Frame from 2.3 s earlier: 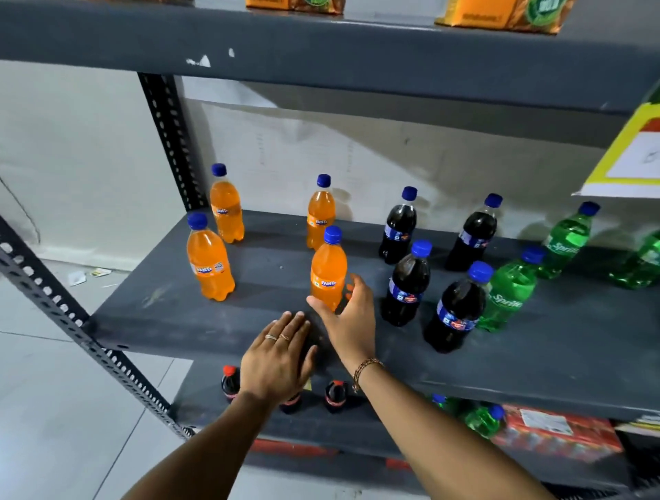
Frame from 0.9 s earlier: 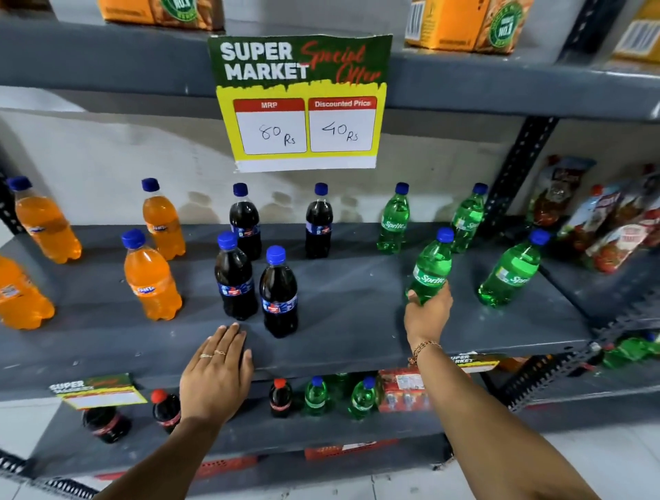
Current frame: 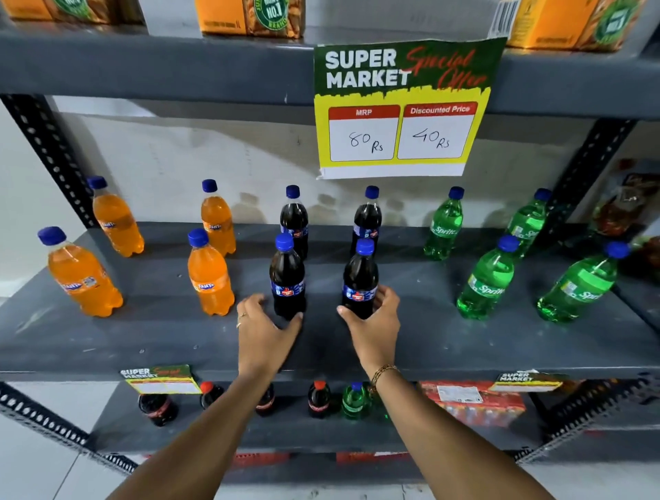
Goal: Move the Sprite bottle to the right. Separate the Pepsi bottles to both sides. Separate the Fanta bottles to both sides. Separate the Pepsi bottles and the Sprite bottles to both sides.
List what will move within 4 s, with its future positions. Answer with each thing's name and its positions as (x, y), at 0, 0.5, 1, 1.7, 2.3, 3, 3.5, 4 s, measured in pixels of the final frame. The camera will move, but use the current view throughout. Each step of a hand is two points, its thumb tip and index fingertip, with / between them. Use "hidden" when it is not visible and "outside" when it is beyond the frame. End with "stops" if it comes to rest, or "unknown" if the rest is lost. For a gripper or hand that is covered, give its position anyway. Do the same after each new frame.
Pepsi bottle with blue cap: (361, 281) (378, 277) stops
green Sprite bottle: (488, 280) (488, 280) (488, 280) (488, 280) (488, 280) (488, 280) (465, 279) (464, 280)
orange Fanta bottle: (82, 276) (82, 276) (82, 276) (87, 276) (88, 276) (113, 296) stops
left hand: (299, 316)/(268, 300) (302, 305)/(279, 287) (269, 295)/(249, 293) (113, 299)/(92, 293) (117, 298)/(67, 288) (389, 311)/(349, 279) (386, 305)/(365, 279) (391, 318)/(350, 285)
right hand: (340, 307)/(374, 286) (360, 302)/(402, 279) (313, 313)/(341, 295) (190, 302)/(217, 282) (185, 308)/(233, 280) (437, 305)/(457, 312) (457, 307)/(482, 290) (446, 313)/(488, 300)

